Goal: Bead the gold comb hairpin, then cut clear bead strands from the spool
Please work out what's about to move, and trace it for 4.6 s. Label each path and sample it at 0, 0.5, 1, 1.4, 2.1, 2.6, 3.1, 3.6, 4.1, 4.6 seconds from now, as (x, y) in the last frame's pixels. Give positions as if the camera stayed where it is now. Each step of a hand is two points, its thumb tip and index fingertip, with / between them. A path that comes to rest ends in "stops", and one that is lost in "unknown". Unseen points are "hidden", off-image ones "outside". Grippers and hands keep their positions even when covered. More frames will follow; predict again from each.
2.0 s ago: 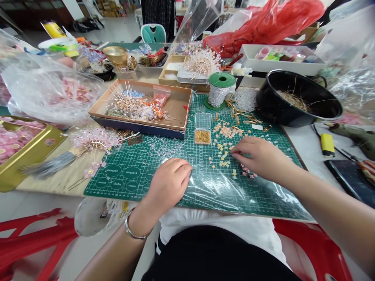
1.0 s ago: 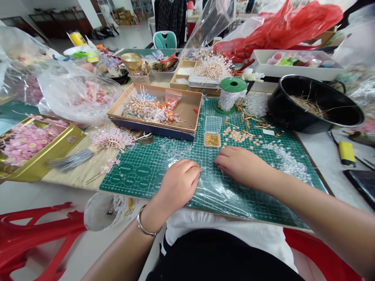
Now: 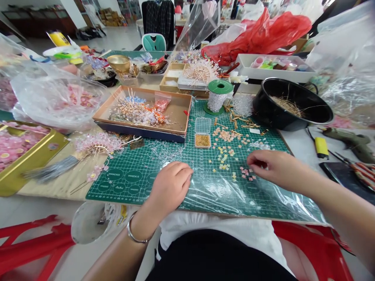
small pile of pink flower beads: (247, 173) (247, 173) (248, 172) (247, 173) (241, 170) (235, 162) stops
left hand: (189, 176)/(196, 174) (190, 175)/(196, 173) (191, 175)/(197, 172) (192, 175)/(197, 172) (190, 176)/(196, 173) (215, 184)/(220, 187) (223, 163)/(229, 165) (217, 159)/(222, 160) (215, 159)/(220, 161) (214, 158)/(219, 160)
right hand: (253, 166)/(251, 169) (257, 178)/(248, 175) (272, 181)/(265, 179) (261, 175)/(250, 168) (243, 174)/(236, 167) (244, 194)/(238, 196) (236, 170)/(229, 170) (235, 148)/(231, 149) (228, 141)/(225, 142) (233, 147)/(228, 132)

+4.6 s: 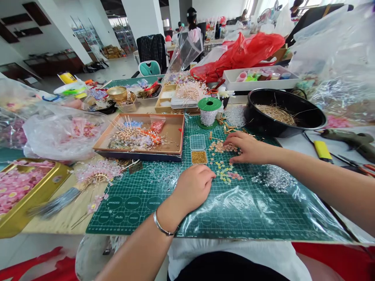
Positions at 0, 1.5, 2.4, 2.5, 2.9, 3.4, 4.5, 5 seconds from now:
pile of peach flower beads: (224, 147) (216, 147) (216, 145) (215, 145) (214, 143) (213, 140) stops
right hand: (230, 162)/(224, 146) (210, 156)/(206, 139) (218, 155)/(208, 139) (213, 152)/(205, 135) (207, 140)/(203, 130) (212, 138)/(207, 126) (238, 152)/(238, 155) (228, 133)/(226, 135)

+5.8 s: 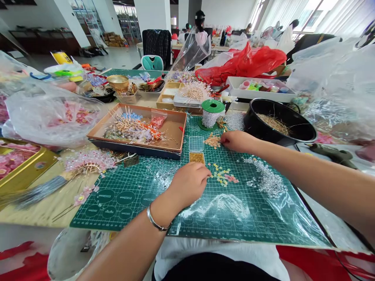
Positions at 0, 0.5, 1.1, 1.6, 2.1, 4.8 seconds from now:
pile of yellow-green flower beads: (221, 175) (221, 175) (220, 164) (219, 157) stops
small pile of pink flower beads: (231, 179) (230, 179) (232, 171) (233, 165) hidden (227, 157)
left hand: (206, 177)/(211, 178) (198, 167)/(204, 164) (200, 169)/(205, 169) (199, 169)/(205, 168) (199, 169)/(205, 168) (217, 105)/(211, 103)
right hand: (221, 145)/(223, 143) (223, 186)/(218, 164) (205, 176)/(200, 170) (213, 151)/(214, 151) (225, 167)/(227, 163) unknown

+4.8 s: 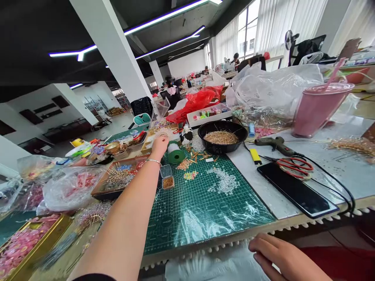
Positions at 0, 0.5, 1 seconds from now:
green spool of clear bead strand: (175, 154) (179, 153) (148, 130)
left hand: (171, 142)/(169, 141) (177, 146)/(176, 145) (130, 139)/(135, 134)

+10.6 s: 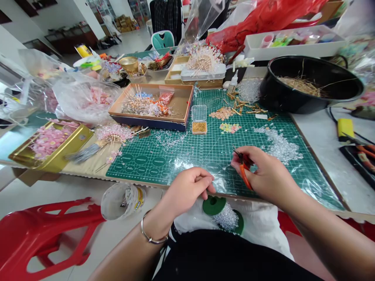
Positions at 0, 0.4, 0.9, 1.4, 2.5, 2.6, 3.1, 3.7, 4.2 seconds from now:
orange-handled scissors: (244, 167) (253, 197) (218, 189) (193, 170) (290, 173) (289, 174) (279, 163) (268, 151) (199, 168)
left hand: (211, 180)/(214, 181) (207, 167)/(210, 170) (195, 161)/(199, 164) (178, 155)/(181, 158) (214, 192)/(220, 199) (213, 193)/(218, 201) (205, 191)/(207, 196) (189, 165)/(194, 170) (179, 147)/(183, 151)
right hand: (234, 165)/(234, 154) (231, 185)/(239, 179) (213, 184)/(221, 186) (189, 165)/(197, 167) (268, 165)/(269, 166) (269, 166)/(270, 167) unknown

